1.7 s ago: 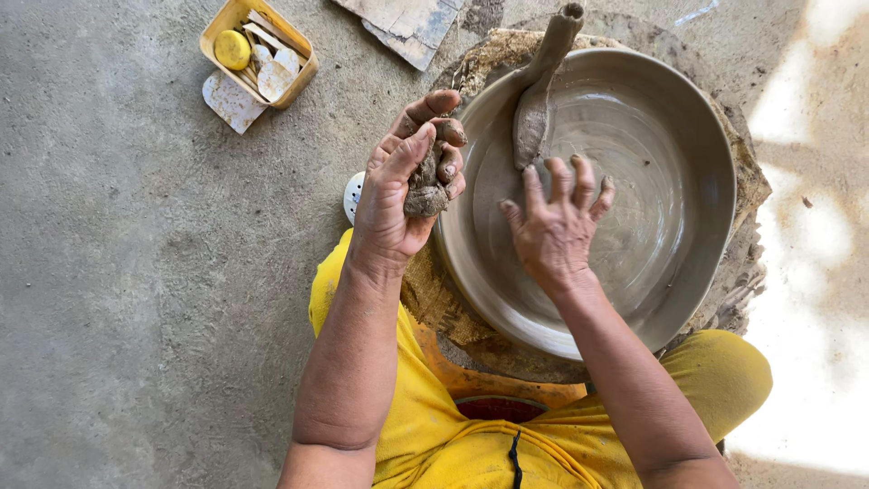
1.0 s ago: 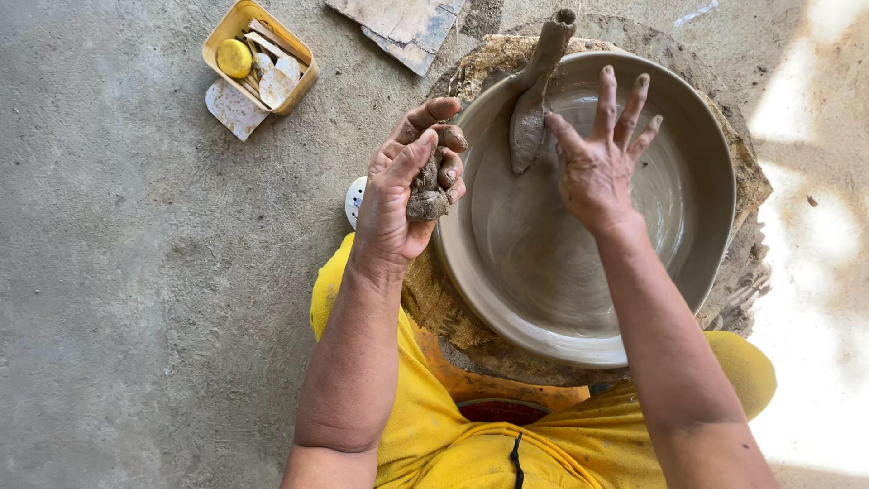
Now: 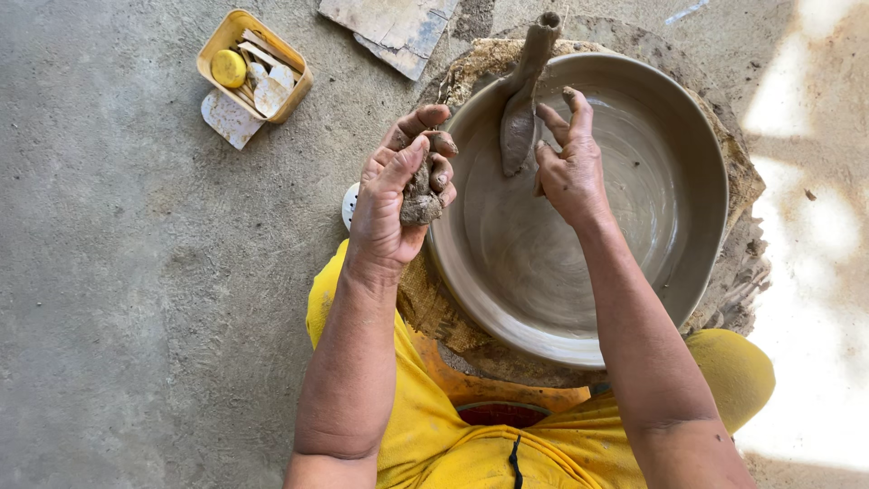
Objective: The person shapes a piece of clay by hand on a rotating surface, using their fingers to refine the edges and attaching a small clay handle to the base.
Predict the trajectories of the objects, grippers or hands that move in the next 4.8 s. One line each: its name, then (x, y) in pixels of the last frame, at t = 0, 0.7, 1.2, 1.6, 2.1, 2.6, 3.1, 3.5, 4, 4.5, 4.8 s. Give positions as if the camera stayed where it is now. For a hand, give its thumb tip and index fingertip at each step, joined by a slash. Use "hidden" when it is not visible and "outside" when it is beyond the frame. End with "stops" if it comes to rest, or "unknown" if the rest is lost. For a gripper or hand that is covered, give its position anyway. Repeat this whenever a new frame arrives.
right hand: (543, 145)/(574, 87) (482, 169)/(520, 113) (486, 150)/(536, 87) (478, 159)/(525, 96) (475, 140)/(530, 82) (458, 149)/(514, 97) (465, 136)/(523, 97) (469, 127)/(526, 89) (466, 147)/(517, 95) (454, 147)/(510, 100) (468, 134)/(523, 93)

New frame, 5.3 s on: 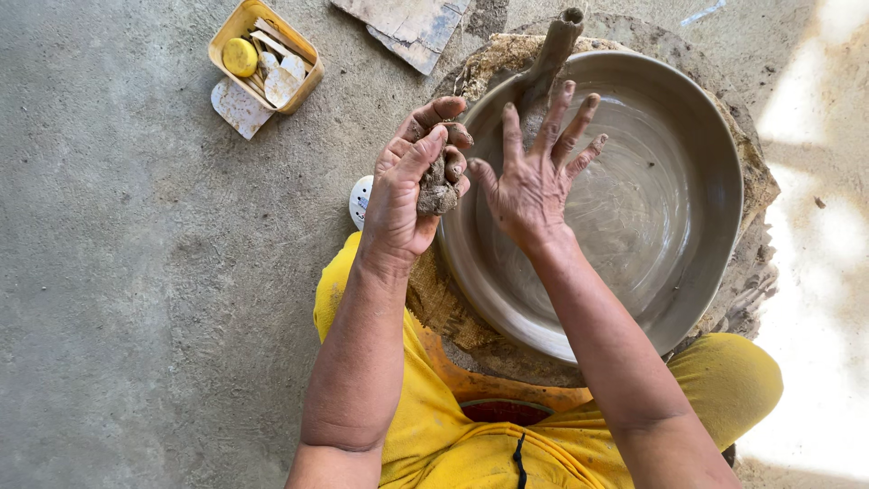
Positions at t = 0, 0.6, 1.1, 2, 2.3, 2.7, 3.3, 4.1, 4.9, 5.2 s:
right hand: (470, 161)/(514, 114) (485, 146)/(520, 118) (515, 163)/(536, 116) (478, 174)/(515, 123) (478, 187)/(507, 136) (477, 193)/(509, 143) (491, 214)/(516, 161) (499, 213)/(537, 170) (469, 168)/(509, 114) (489, 219)/(516, 165)

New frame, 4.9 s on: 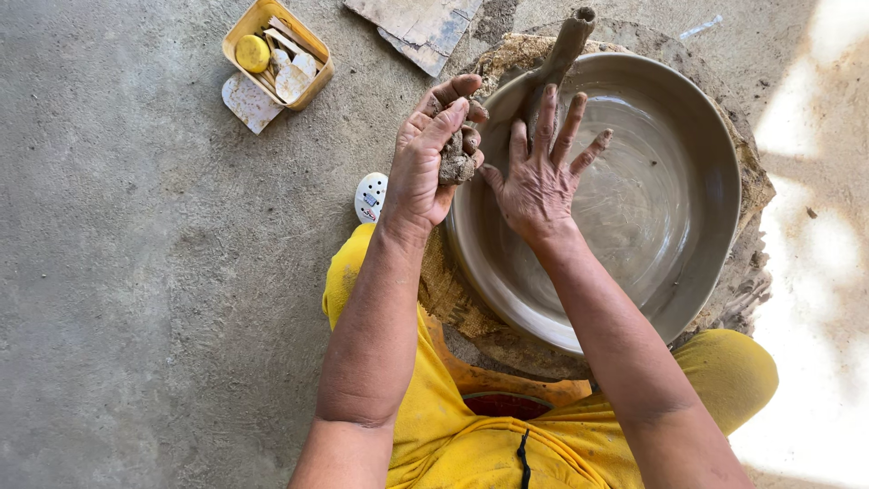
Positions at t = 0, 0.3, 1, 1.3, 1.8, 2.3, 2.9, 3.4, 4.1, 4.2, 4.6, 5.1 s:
right hand: (481, 164)/(521, 113) (498, 214)/(526, 163) (519, 201)/(545, 179) (521, 210)/(535, 183) (516, 202)/(538, 168) (569, 189)/(560, 167) (483, 166)/(517, 117) (483, 152)/(520, 112) (495, 195)/(520, 148) (514, 205)/(527, 192) (582, 142)/(559, 110) (540, 198)/(543, 160)

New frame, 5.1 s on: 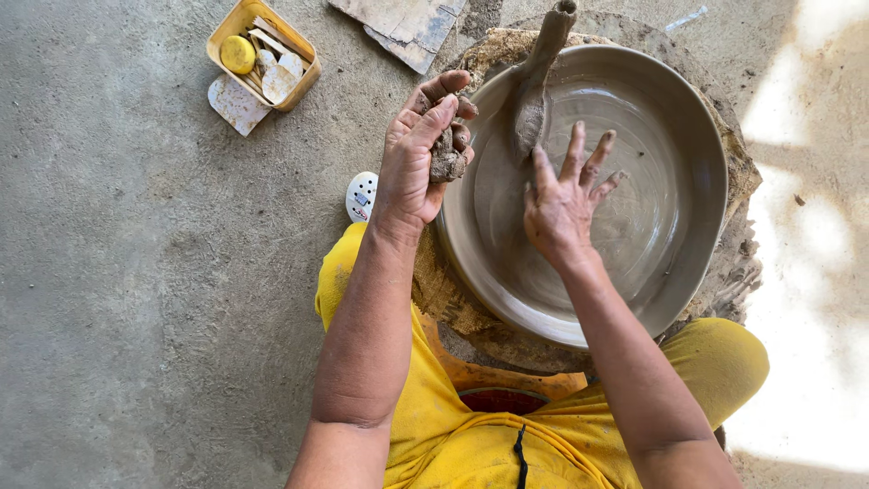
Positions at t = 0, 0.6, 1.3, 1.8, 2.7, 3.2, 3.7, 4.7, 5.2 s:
lump of gray-brown clay: (445, 149) (446, 148) (447, 149) (448, 145) (625, 363) (654, 397) (676, 335) (752, 121) (760, 116)
left hand: (451, 102)/(458, 78) (455, 99)/(460, 75) (455, 99)/(462, 76) (454, 97)/(460, 70) (612, 387)/(600, 295) (648, 430)/(656, 325) (658, 355)/(673, 309) (710, 166)/(746, 71) (742, 125)/(750, 8)
right hand: (532, 190)/(534, 152) (561, 155)/(555, 120) (549, 170)/(538, 137) (516, 230)/(520, 199) (639, 364)/(652, 343) (645, 388)/(683, 382) (669, 345)/(706, 326) (762, 148)/(806, 106) (777, 148)/(812, 115)

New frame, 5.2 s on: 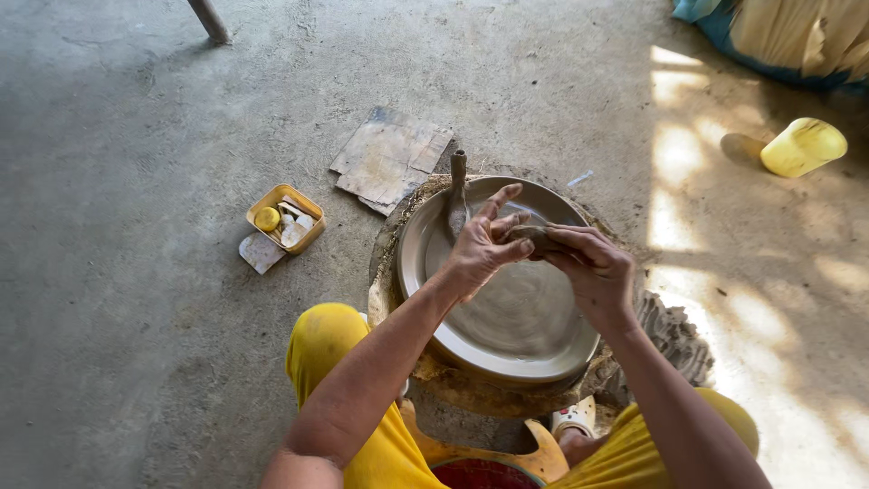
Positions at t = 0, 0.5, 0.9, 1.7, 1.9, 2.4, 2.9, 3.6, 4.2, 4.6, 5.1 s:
lump of gray-brown clay: (534, 240) (546, 244) (545, 242) (542, 240) (543, 240) (525, 247) (520, 250) (532, 260) (534, 253) (547, 245) (547, 245)
left hand: (527, 246)/(508, 196) (531, 233)/(530, 202) (534, 245)/(535, 213) (527, 241)/(531, 218) (532, 261)/(533, 214) (527, 257)/(509, 198) (535, 262)/(500, 185) (528, 254)/(500, 197) (518, 249)/(495, 197) (529, 269)/(530, 217) (521, 250)/(525, 225)
right hand: (550, 254)/(551, 234) (564, 244)/(567, 228) (556, 247)/(559, 226) (562, 251)/(569, 232) (567, 251)/(570, 228) (541, 268)/(550, 244) (530, 273)/(538, 245) (517, 281)/(524, 238) (542, 270)/(543, 241) (567, 264)/(570, 233) (562, 264)/(569, 233)

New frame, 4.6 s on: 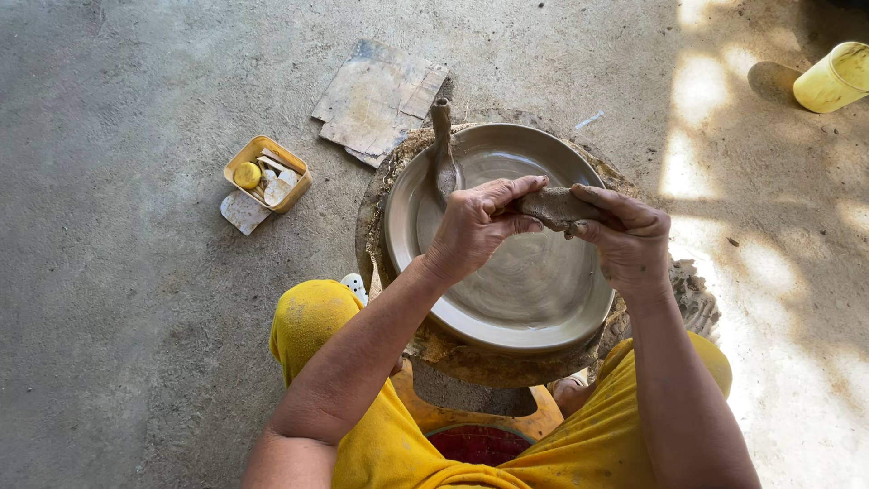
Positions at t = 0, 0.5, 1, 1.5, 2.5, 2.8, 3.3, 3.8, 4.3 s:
lump of gray-brown clay: (559, 206) (559, 206) (546, 217) (552, 189) (539, 212) (541, 228) (529, 223) (534, 202) (543, 204)
left hand: (538, 233)/(542, 174) (529, 211)/(535, 183) (543, 231)/(496, 141) (532, 195)/(501, 140) (532, 216)/(512, 138) (528, 220)/(509, 151) (528, 219)/(512, 140) (543, 225)/(502, 129) (531, 208)/(485, 124)
right hand: (580, 227)/(585, 192) (575, 228)/(584, 192) (565, 236)/(570, 208) (543, 217)/(582, 166) (567, 241)/(570, 185) (542, 253)/(543, 200) (567, 242)/(571, 186) (555, 219)/(562, 195) (562, 216)/(570, 192)

